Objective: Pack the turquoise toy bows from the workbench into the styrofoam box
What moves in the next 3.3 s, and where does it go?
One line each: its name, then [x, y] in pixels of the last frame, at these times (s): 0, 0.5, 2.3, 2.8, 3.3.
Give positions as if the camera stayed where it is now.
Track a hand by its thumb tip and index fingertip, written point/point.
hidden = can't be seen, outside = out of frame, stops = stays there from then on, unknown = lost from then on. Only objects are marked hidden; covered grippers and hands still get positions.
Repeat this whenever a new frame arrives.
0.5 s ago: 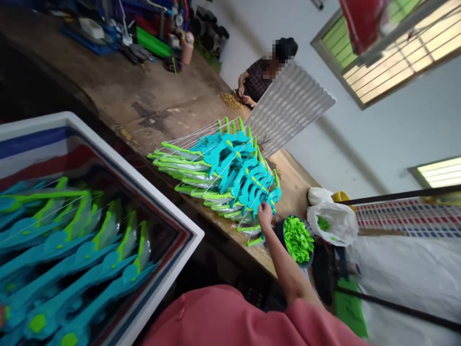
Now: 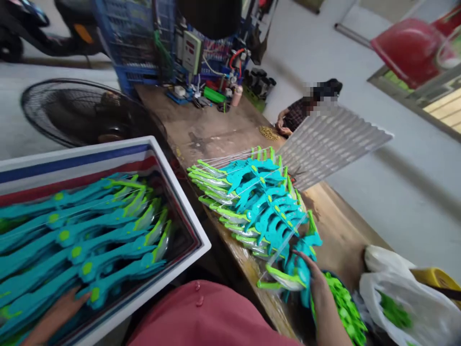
turquoise toy bow with green tips: [275, 219] [256, 190] hidden hidden hidden
turquoise toy bow with green tips: hidden hidden hidden [319, 257] [177, 155]

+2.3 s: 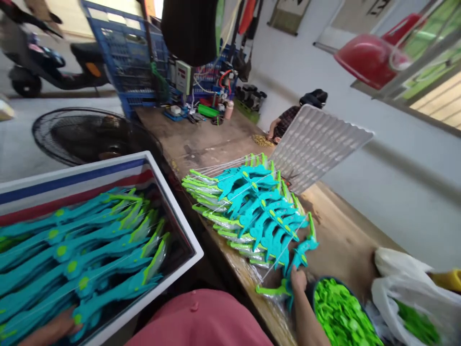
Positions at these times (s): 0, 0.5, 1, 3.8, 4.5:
turquoise toy bow with green tips: hidden [320, 262] [168, 165] hidden hidden
turquoise toy bow with green tips: hidden hidden hidden [254, 153] [98, 256]

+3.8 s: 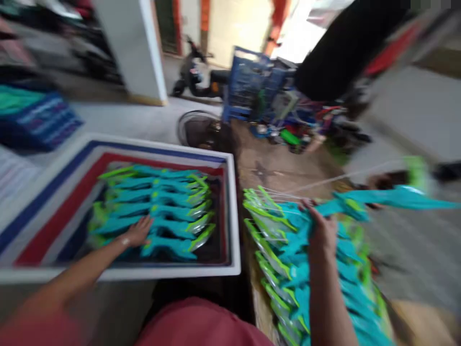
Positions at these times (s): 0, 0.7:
turquoise toy bow with green tips: [351, 205] [164, 211]
left hand: [146, 243]/[153, 223] [158, 251]/[167, 227]
right hand: [304, 205]/[310, 203] [175, 216]/[178, 211]

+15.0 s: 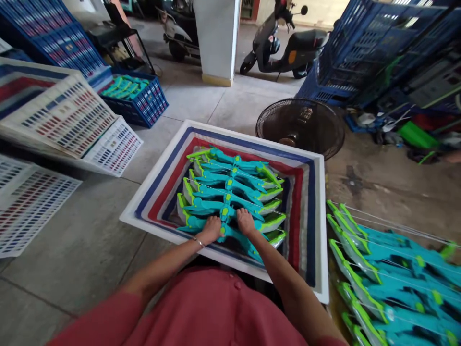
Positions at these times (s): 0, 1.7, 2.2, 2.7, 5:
turquoise toy bow with green tips: hidden outside [361, 271] [300, 187] hidden
right hand: [240, 216]/[238, 213] outside unknown

